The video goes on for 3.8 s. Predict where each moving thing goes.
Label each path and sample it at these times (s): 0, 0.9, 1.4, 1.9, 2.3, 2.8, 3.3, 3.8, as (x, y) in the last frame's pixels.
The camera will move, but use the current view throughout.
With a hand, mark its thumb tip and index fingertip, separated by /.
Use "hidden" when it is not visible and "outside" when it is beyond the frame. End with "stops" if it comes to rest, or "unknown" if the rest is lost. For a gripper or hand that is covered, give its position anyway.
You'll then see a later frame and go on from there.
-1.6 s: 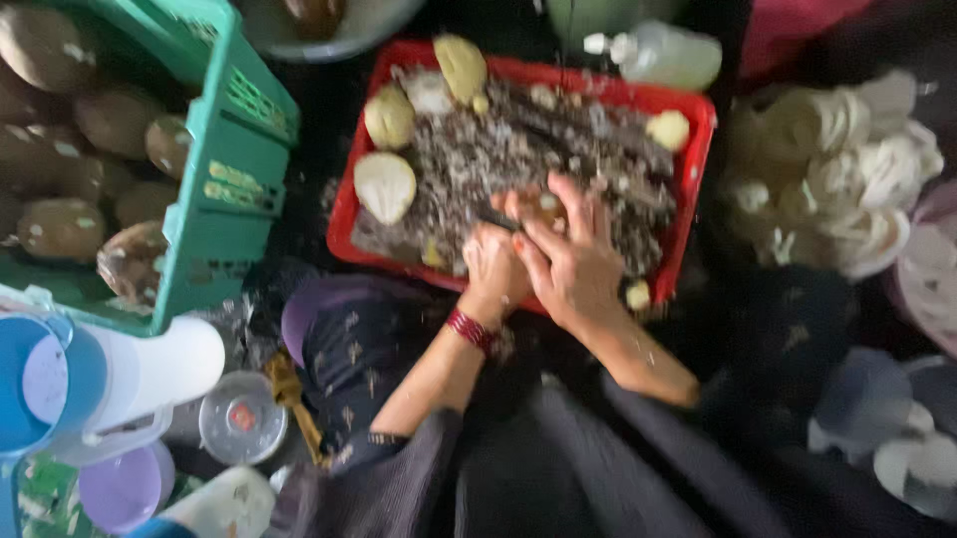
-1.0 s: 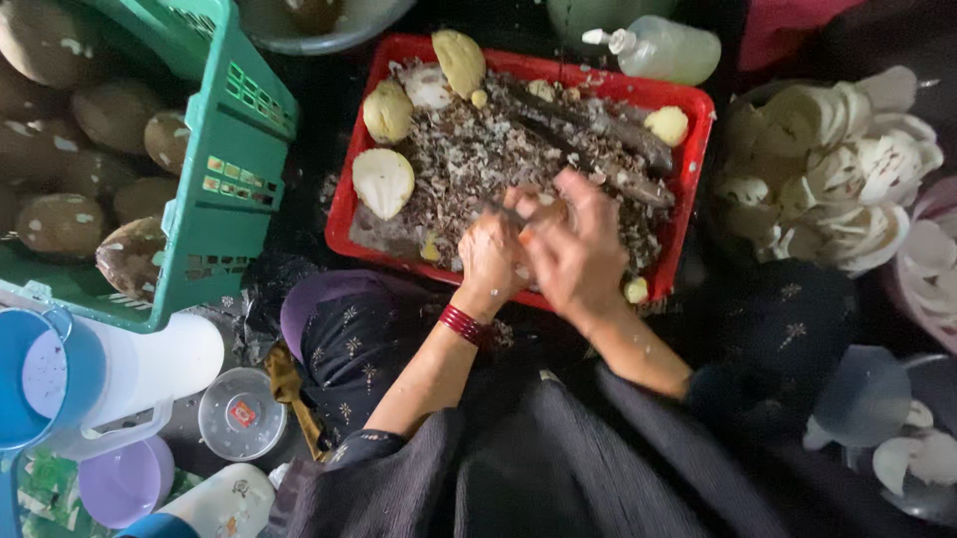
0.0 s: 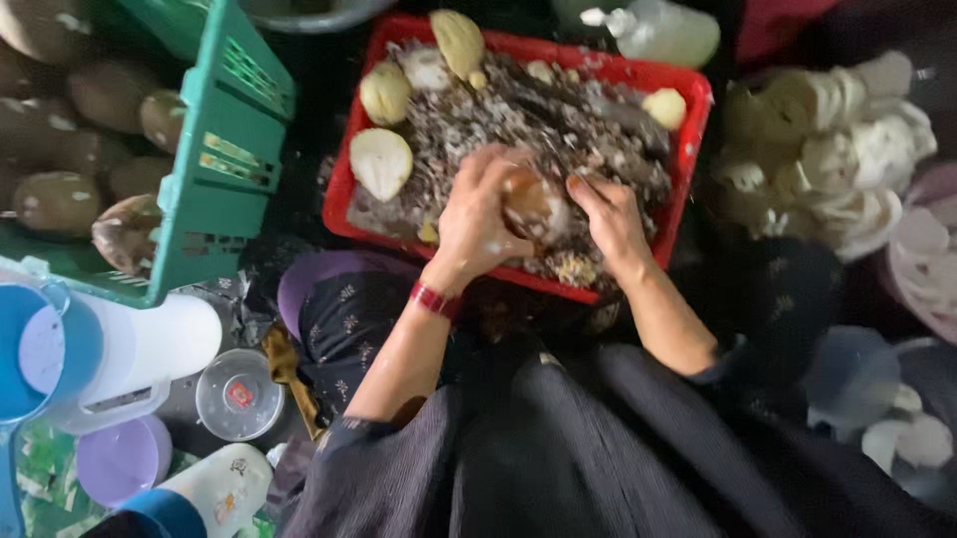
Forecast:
small dark peeling knife: (565, 176) (565, 172) (564, 169) (555, 165) (546, 162) (567, 161) (557, 159) (546, 157)
left hand: (535, 242)/(533, 154) (547, 235)/(518, 186) (558, 252)/(523, 171) (560, 250)/(534, 181) (554, 254)/(532, 185) (550, 250)/(540, 166) (538, 227)/(538, 171) (560, 256)/(534, 181)
right hand: (573, 184)/(566, 198) (544, 195)/(539, 165) (577, 176)/(563, 174) (546, 175)/(535, 173) (546, 176)/(537, 171) (575, 174)/(558, 171) (551, 193)/(548, 192) (560, 175)/(557, 175)

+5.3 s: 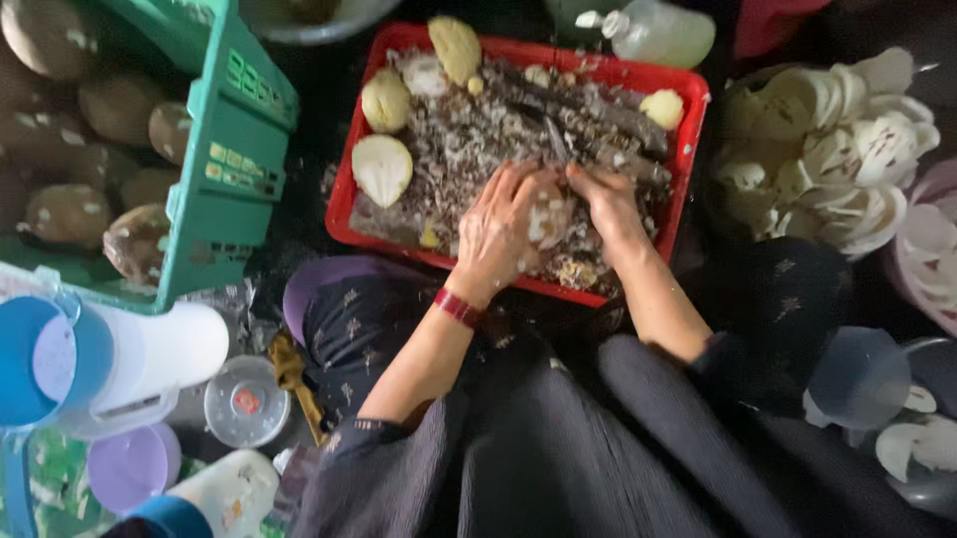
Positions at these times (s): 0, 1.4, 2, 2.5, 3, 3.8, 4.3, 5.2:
partly peeled brown coconut: (544, 215) (537, 212) (531, 204) (531, 208) (541, 210) (531, 206) (527, 203) (532, 212)
small dark peeling knife: (561, 151) hidden (507, 211) (523, 185) (538, 160) (546, 146) (487, 218) (504, 204)
left hand: (541, 249)/(550, 170) (546, 252)/(527, 159) (551, 224)/(551, 176) (546, 229)/(522, 153) (551, 240)/(525, 178) (550, 243)/(519, 173) (556, 222)/(523, 161) (554, 218)/(531, 162)
right hand: (573, 174)/(558, 182) (562, 165)/(550, 167) (525, 202)/(525, 186) (547, 204)/(548, 189) (554, 187)/(547, 194) (545, 184)/(534, 173) (519, 216)/(517, 193) (532, 215)/(536, 200)

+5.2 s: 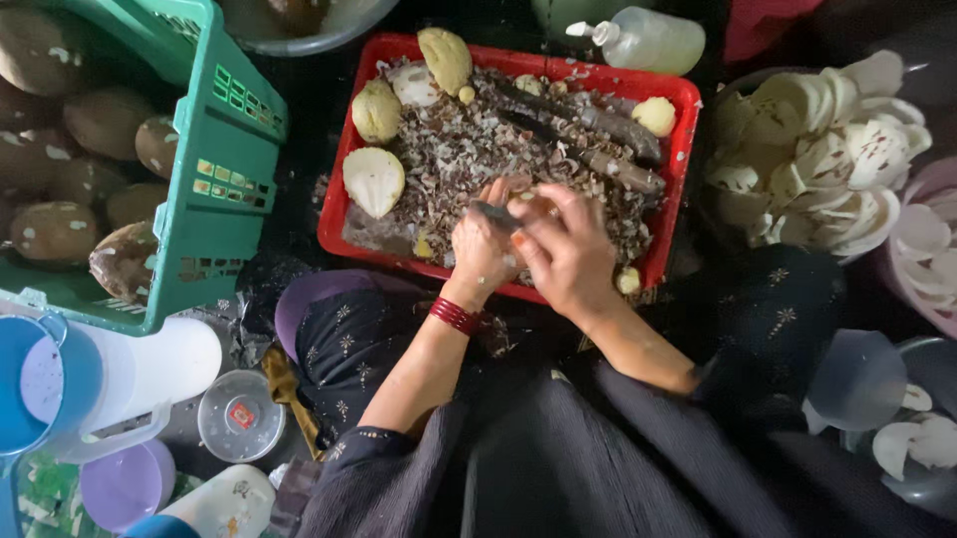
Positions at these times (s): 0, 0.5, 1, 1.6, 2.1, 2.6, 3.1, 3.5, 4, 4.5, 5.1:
small dark peeling knife: (498, 215) (522, 171) (556, 155) (549, 164) (555, 172) (560, 179) (552, 149) (549, 166) (569, 154) (501, 179) (560, 159)
left hand: (548, 227)/(524, 172) (549, 247)/(522, 192) (561, 239)/(523, 185) (549, 258)/(525, 193) (548, 251)/(518, 174) (562, 256)/(507, 184) (545, 252)/(515, 185) (549, 258)/(521, 186) (551, 274)/(528, 175) (546, 266)/(516, 202) (550, 259)/(496, 173)
right hand: (526, 225)/(529, 210) (537, 201)/(533, 197) (573, 169)/(558, 166) (552, 188)/(543, 181) (537, 205)/(534, 187) (572, 190)/(562, 205) (552, 193)/(542, 181) (547, 182)/(538, 191) (573, 180)/(560, 182) (535, 197)/(532, 189) (564, 190)/(550, 183)

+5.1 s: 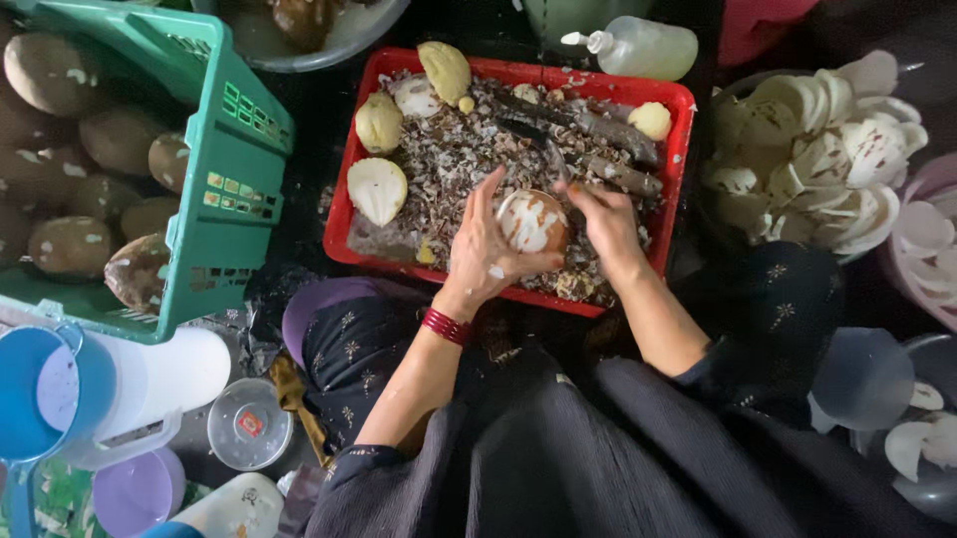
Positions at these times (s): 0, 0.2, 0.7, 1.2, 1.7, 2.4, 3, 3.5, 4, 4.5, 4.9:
small dark peeling knife: (559, 164) (557, 169) (552, 179) (552, 176) (552, 172) (559, 155) (536, 168) (545, 163) (553, 159) (541, 177) (542, 161)
left hand: (552, 263)/(497, 180) (555, 235)/(531, 181) (555, 266)/(526, 194) (554, 225)/(531, 174) (559, 254)/(525, 189) (564, 260)/(509, 185) (559, 248)/(526, 185) (550, 233)/(517, 192) (553, 267)/(508, 190) (556, 260)/(523, 202) (561, 254)/(527, 185)
right hand: (564, 195)/(550, 188) (533, 216)/(530, 196) (545, 195)/(537, 212) (554, 200)/(553, 194) (562, 193)/(549, 190) (564, 186)/(548, 184) (546, 206)/(540, 192) (536, 200)/(536, 176) (560, 185)/(543, 181) (545, 179)/(537, 177) (564, 169)/(545, 171)

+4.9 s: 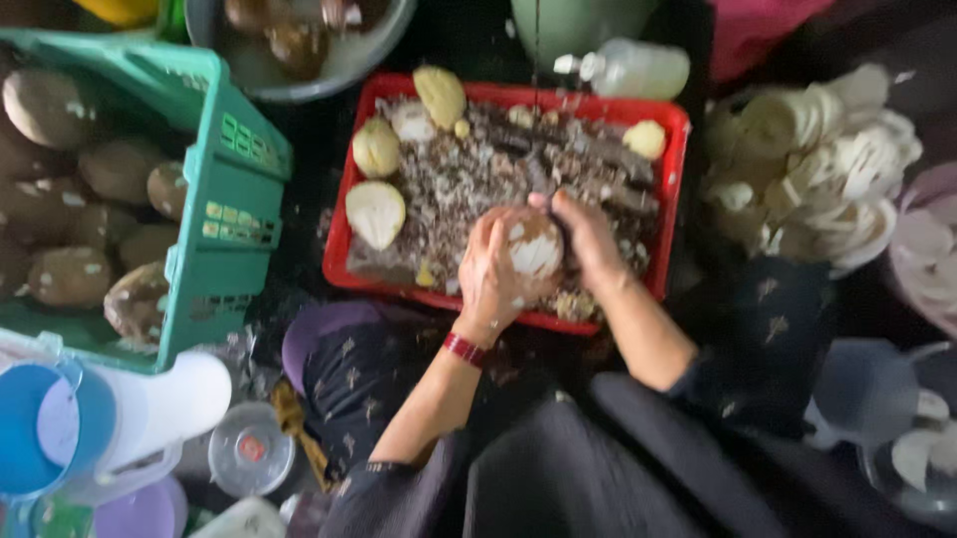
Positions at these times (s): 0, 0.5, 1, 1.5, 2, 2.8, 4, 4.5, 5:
small dark peeling knife: (538, 179) (522, 196) (554, 182) (543, 191) (533, 197) (520, 206) (551, 174) (564, 172) (557, 178)
left hand: (559, 273)/(524, 207) (551, 271)/(516, 210) (562, 284)/(530, 203) (549, 278)/(515, 213) (560, 270)/(496, 186) (549, 280)/(517, 213) (540, 283)/(533, 194) (530, 272)/(500, 201) (545, 265)/(490, 201)
right hand: (561, 187)/(542, 190) (527, 204)/(513, 210) (564, 194)/(541, 206) (544, 206)/(536, 195) (545, 227)/(544, 231) (537, 216)/(533, 209) (562, 193)/(553, 189) (572, 196)/(549, 193) (566, 204)/(548, 203)

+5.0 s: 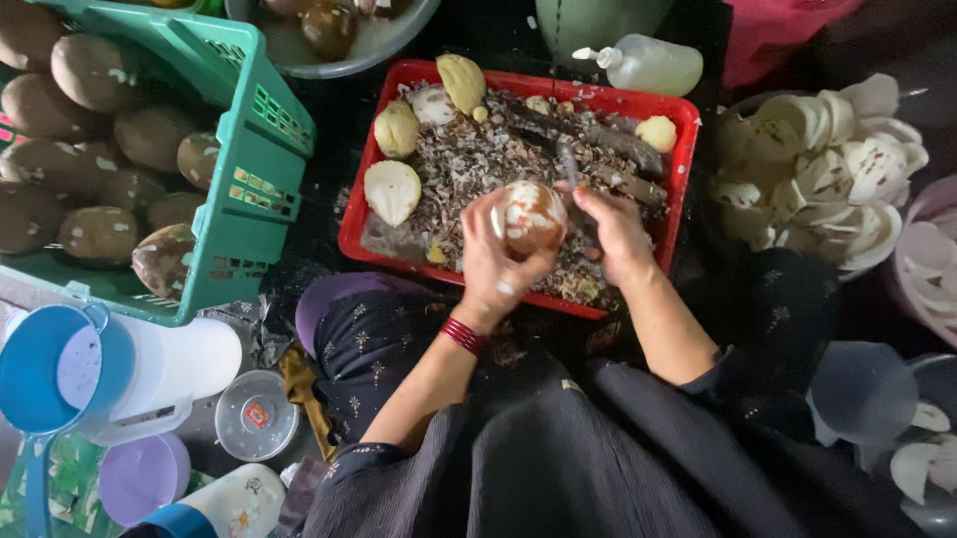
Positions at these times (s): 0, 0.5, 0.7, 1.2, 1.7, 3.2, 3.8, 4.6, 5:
partly peeled brown coconut: (529, 217) (532, 221) (542, 221) (536, 225) (542, 226) (536, 232) (529, 231) (541, 230) (537, 241)
small dark peeling knife: (570, 169) (506, 220) (550, 165) (552, 175) (553, 185) (545, 166) (545, 175) (545, 185) (514, 190)
left hand: (554, 250)/(504, 184) (560, 244)/(546, 191) (562, 243)/(533, 181) (569, 251)/(535, 186) (557, 260)/(534, 192) (559, 260)/(532, 196) (556, 251)/(519, 186) (557, 269)/(526, 198) (562, 271)/(530, 201)
right hand: (577, 194)/(560, 194) (531, 230)/(532, 210) (555, 182)/(546, 178) (560, 194)/(565, 190) (555, 188)/(549, 193) (545, 195)/(529, 205) (541, 221)/(543, 212) (546, 198)/(541, 188) (537, 200)/(541, 189)

